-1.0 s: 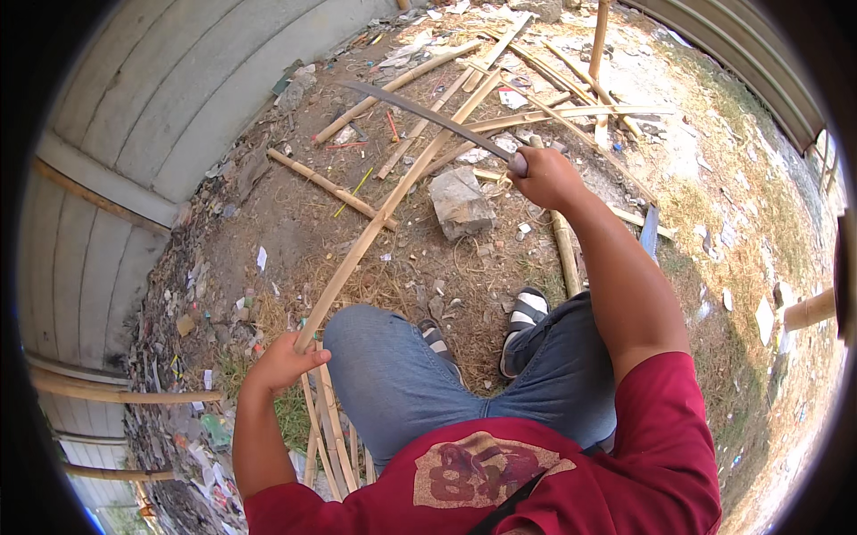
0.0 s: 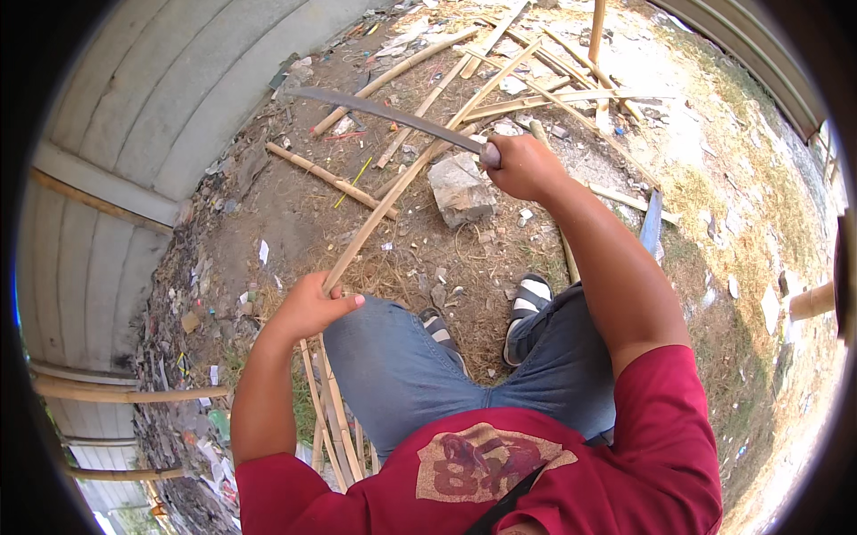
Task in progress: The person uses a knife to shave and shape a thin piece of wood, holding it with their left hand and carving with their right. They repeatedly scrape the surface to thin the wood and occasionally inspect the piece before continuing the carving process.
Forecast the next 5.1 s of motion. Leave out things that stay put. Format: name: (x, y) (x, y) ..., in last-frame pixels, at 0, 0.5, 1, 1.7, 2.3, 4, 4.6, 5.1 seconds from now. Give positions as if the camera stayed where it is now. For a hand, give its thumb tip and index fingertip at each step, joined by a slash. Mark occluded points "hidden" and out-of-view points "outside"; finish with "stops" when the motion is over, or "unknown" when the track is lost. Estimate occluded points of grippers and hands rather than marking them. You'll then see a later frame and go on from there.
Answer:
long knife with wooden handle: (415, 122) (492, 79) (507, 88) (475, 123) (425, 106) (466, 122) (463, 127) (473, 131)
long thin bamboo strip: (415, 167) (423, 170) (396, 193) (324, 423) stops
left hand: (361, 302)/(333, 300) (343, 297)/(317, 300) (329, 288)/(315, 292) (347, 409)/(340, 418) (299, 414)/(291, 413) outside outside unknown
right hand: (490, 160)/(491, 157) (485, 141)/(497, 148) (485, 122)/(494, 134) (457, 143)/(466, 154) (409, 134)/(420, 143) (455, 148)/(465, 155) (450, 152)/(460, 156) (461, 156)/(470, 162)

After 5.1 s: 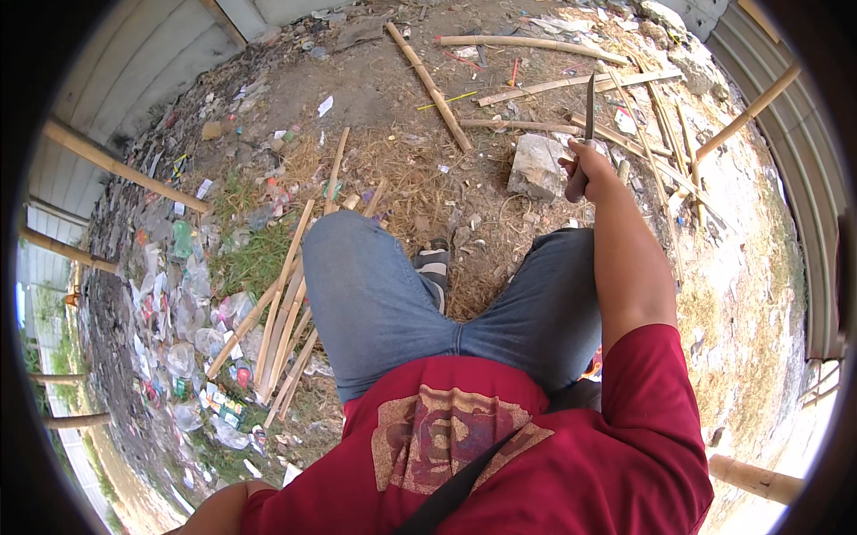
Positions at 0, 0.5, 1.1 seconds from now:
long knife with wooden handle: (589, 131) (621, 166) (663, 160)
right hand: (568, 141)/(568, 151) (622, 190)/(629, 200) (669, 175)/(679, 182)

